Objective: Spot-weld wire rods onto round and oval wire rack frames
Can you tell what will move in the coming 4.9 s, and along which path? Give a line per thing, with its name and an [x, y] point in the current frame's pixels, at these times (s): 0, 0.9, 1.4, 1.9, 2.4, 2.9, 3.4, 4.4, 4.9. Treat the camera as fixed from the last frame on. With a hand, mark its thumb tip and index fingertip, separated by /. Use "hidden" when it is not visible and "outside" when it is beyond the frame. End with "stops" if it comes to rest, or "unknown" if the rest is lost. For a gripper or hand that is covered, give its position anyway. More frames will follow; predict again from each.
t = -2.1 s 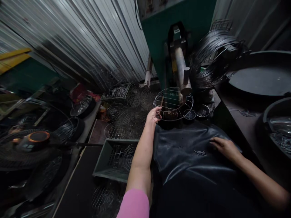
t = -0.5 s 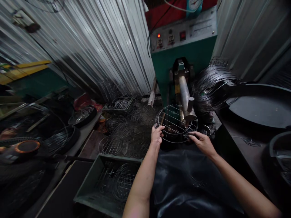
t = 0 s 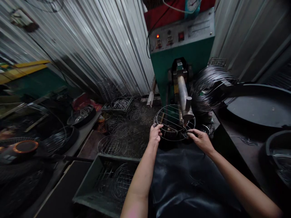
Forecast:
round wire rack with crossbars: [175, 123] [174, 125] [172, 125] [174, 125] [176, 124] [178, 123] [177, 122] [177, 124] [181, 128]
short wire rod: hidden hidden hidden [184, 138] [186, 134] [186, 131] [186, 128] hidden hidden
left hand: [163, 125]/[157, 125] [161, 121]/[157, 124] [160, 125]/[155, 128] [163, 125]/[156, 126] [165, 124]/[158, 125] [166, 123]/[161, 126] [166, 121]/[162, 126] [168, 122]/[162, 123] [177, 134]/[173, 126]
right hand: [188, 133]/[186, 132] [195, 177]/[195, 180] [194, 179]/[192, 179] [185, 139]/[184, 139] [186, 135]/[186, 136] [187, 132]/[187, 133] [186, 128]/[185, 130] [195, 186]/[192, 187] [201, 181]/[199, 181]

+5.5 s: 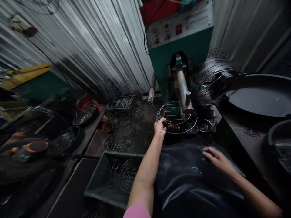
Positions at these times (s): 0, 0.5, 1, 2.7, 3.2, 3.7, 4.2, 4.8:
round wire rack with crossbars: [177, 117] [176, 115] [178, 116] hidden [185, 125] [185, 125] [185, 128] [186, 129]
short wire rod: [202, 150] [185, 125] [186, 125] hidden hidden hidden hidden hidden
right hand: [202, 152]/[201, 153] [186, 128]/[185, 128] [186, 127]/[185, 128] [207, 129]/[205, 128] [194, 120]/[192, 123] [189, 123]/[189, 125] [190, 127]/[190, 129] [193, 132]/[193, 133]

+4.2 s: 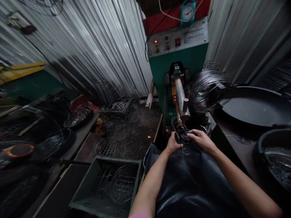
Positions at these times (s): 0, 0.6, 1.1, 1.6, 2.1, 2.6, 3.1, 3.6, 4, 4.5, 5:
left hand: [184, 146]/[178, 137] [185, 145]/[178, 136] [185, 141]/[178, 134] [183, 139]/[178, 134] [182, 137]/[178, 135] [180, 133]/[179, 134] [177, 130]/[179, 133] [179, 147]/[181, 137] [180, 143]/[180, 133] [180, 142]/[180, 133] [182, 142]/[179, 132]
right hand: [187, 135]/[187, 137] [190, 140]/[190, 141] [186, 131]/[186, 133] [187, 133]/[187, 135] [189, 139]/[187, 139] [186, 131]/[184, 132] [188, 138]/[188, 140] [193, 148]/[192, 149] [190, 137]/[189, 139] [189, 137]/[189, 140] [191, 141]/[191, 143]

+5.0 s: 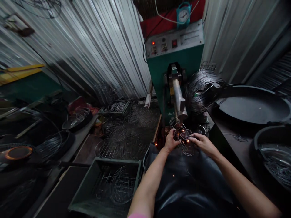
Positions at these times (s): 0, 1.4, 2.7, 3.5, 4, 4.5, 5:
left hand: [181, 141]/[177, 131] [181, 138]/[174, 129] [179, 133]/[173, 129] [181, 137]/[178, 133] [179, 136]/[176, 133] [178, 134]/[177, 135] [177, 133]/[177, 135]
right hand: [189, 139]/[189, 141] [189, 136]/[187, 134] [185, 131]/[185, 132] [187, 135]/[188, 137] stops

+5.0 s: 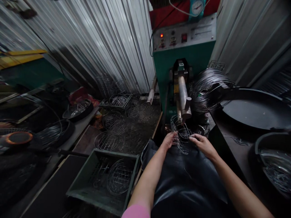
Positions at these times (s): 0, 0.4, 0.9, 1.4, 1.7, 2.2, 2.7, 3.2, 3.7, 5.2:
round wire rack with crossbars: [181, 134] [182, 136] [181, 134] [181, 134] [182, 135] [182, 135] [181, 134] [181, 134] [182, 135] [88, 189]
left hand: [177, 131]/[177, 133] [177, 131]/[178, 134] [176, 131]/[177, 133] [174, 141]/[175, 130] [178, 140]/[179, 133] [178, 139]/[178, 132] [180, 139]/[178, 130] [181, 139]/[178, 129] [180, 139]/[176, 130] [87, 193]/[90, 195]
right hand: [188, 136]/[188, 137] [188, 134]/[188, 137] [188, 135]/[188, 138] [190, 145]/[189, 146] [190, 141]/[190, 142] [188, 133]/[187, 134] [188, 134]/[187, 135] [188, 135]/[189, 136] [190, 141]/[189, 141] unknown

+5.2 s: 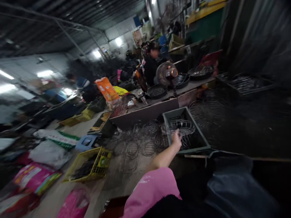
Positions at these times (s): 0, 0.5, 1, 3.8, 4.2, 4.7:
round wire rack with crossbars: [180, 128] [134, 123] hidden hidden hidden hidden
left hand: [179, 129]/[178, 132] [130, 124]/[131, 125] [180, 137]/[179, 135] [252, 142]/[248, 146] outside outside

